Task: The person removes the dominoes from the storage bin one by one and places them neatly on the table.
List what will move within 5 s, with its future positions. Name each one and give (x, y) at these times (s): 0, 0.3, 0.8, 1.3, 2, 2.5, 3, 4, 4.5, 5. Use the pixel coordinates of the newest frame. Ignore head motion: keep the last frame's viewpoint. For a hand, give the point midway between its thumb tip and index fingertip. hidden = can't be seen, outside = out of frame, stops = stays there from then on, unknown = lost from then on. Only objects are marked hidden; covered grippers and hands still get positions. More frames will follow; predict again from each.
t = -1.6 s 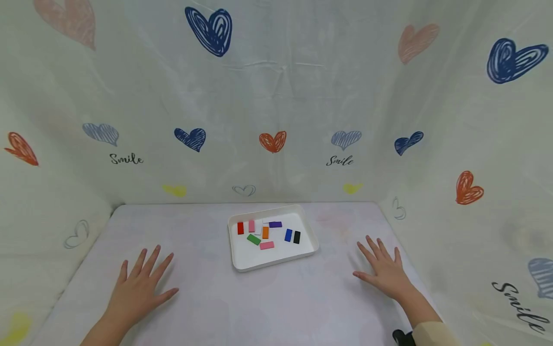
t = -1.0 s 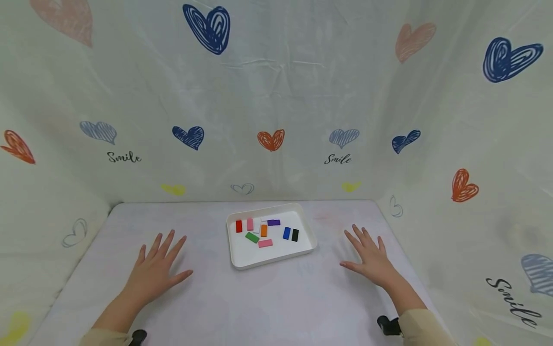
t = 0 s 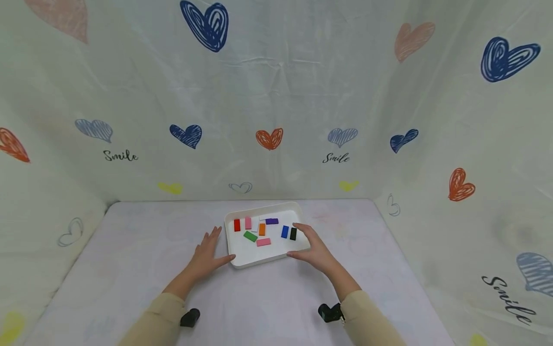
pink domino: (264, 242) (264, 242) (264, 242) (264, 242) (262, 244) (263, 240) (265, 236) (294, 245) (307, 260) (308, 266)
right hand: (287, 239) (277, 238) (263, 240) (258, 244) (257, 247) (258, 240) (259, 236) (290, 249) (303, 262) (304, 269)

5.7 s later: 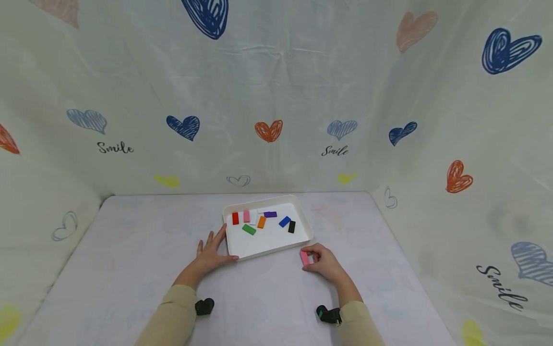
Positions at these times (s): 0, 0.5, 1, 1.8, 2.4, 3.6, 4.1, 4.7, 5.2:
black domino: (291, 227) (291, 227) (291, 227) (291, 227) (291, 227) (292, 226) (292, 226) (298, 218) (304, 228)
right hand: (300, 262) (300, 261) (300, 262) (304, 240) (295, 225) (288, 230) (289, 228) (295, 220) (301, 229)

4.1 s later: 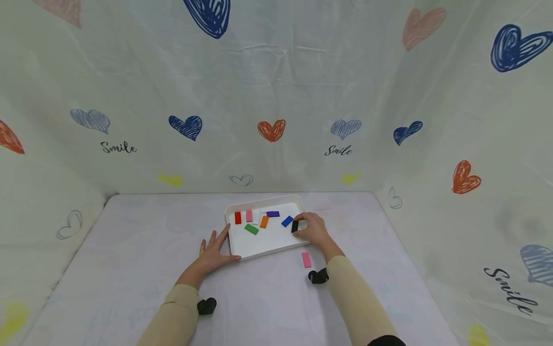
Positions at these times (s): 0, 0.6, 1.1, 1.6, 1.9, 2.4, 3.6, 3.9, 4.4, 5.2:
black domino: (295, 226) (301, 219) (307, 228) (313, 238) (314, 245) (317, 254) (315, 258) stops
right hand: (292, 228) (298, 220) (304, 230) (309, 240) (312, 248) (315, 258) stops

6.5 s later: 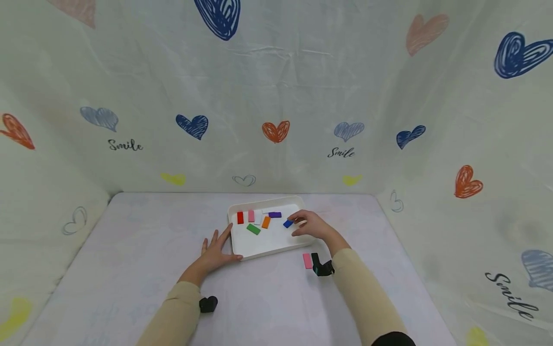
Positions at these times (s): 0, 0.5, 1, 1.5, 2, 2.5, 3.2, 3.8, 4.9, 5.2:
blue domino: (289, 223) (289, 222) (289, 223) (288, 228) (286, 231) (286, 226) (293, 228) (304, 237) (325, 256) (326, 257)
right hand: (288, 228) (284, 227) (282, 229) (282, 234) (280, 234) (280, 229) (288, 231) (300, 239) (322, 261) (322, 261)

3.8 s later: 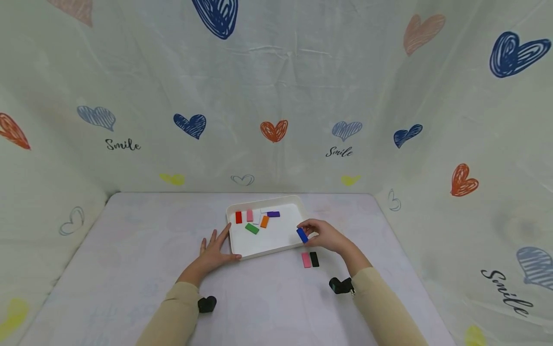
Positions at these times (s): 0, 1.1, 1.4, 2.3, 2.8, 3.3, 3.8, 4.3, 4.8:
blue domino: (302, 235) (324, 255) stops
right hand: (298, 238) (320, 260) (321, 260) (319, 261) (319, 260) (319, 260) (319, 256) (297, 236) (272, 231)

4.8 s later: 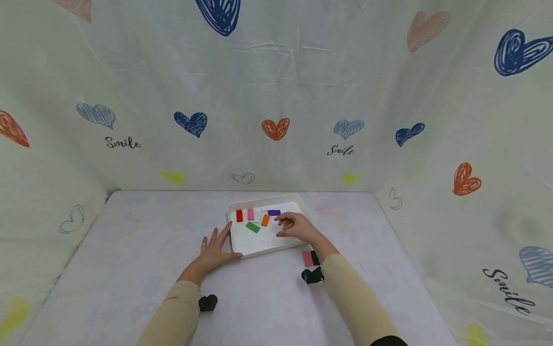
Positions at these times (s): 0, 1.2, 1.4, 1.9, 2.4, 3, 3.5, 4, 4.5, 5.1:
orange domino: (265, 220) (265, 219) (265, 219) (265, 219) (266, 222) (271, 217) (283, 217) (299, 231) (318, 241) (331, 251)
right hand: (273, 230) (262, 222) (261, 222) (260, 222) (261, 225) (266, 221) (279, 220) (296, 233) (315, 244) (328, 254)

